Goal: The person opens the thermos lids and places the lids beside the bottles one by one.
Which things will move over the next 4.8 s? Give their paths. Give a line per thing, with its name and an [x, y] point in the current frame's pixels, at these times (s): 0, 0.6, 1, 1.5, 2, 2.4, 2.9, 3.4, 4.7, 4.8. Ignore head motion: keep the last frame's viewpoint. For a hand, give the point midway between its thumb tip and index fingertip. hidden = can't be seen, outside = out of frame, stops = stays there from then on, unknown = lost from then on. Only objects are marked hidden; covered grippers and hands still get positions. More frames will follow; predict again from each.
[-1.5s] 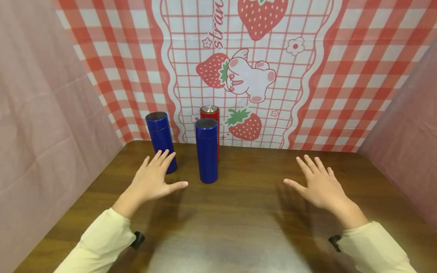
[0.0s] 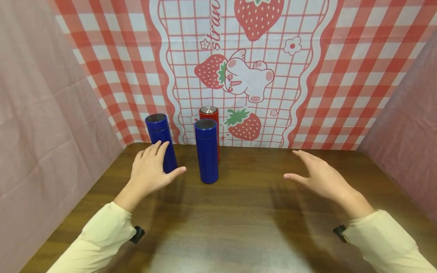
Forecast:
blue thermos with lid: [162, 143] [162, 143] [162, 143] [162, 143] [162, 143] [163, 145] [163, 145] [164, 150] [190, 175] [194, 177]
left hand: [181, 154] [173, 140] [166, 128] [161, 119] [162, 116] [163, 117] [164, 119] [165, 122] [198, 144] [203, 147]
right hand: [291, 163] [291, 162] [288, 163] [284, 171] [285, 176] [283, 177] [280, 179] [274, 178] [257, 183] [256, 185]

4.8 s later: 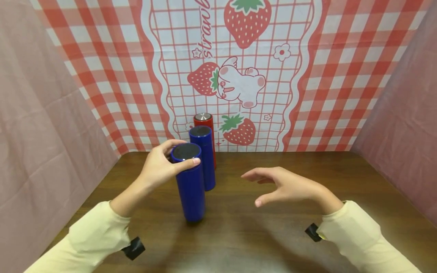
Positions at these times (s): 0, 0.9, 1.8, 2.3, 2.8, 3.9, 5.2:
blue thermos with lid: [190, 184] [230, 190] [238, 189] [237, 185] [238, 180] stops
left hand: [197, 153] [240, 160] [246, 159] [244, 156] stops
right hand: [252, 189] [244, 189] [239, 184] [238, 180] [240, 175] [238, 177] [237, 178]

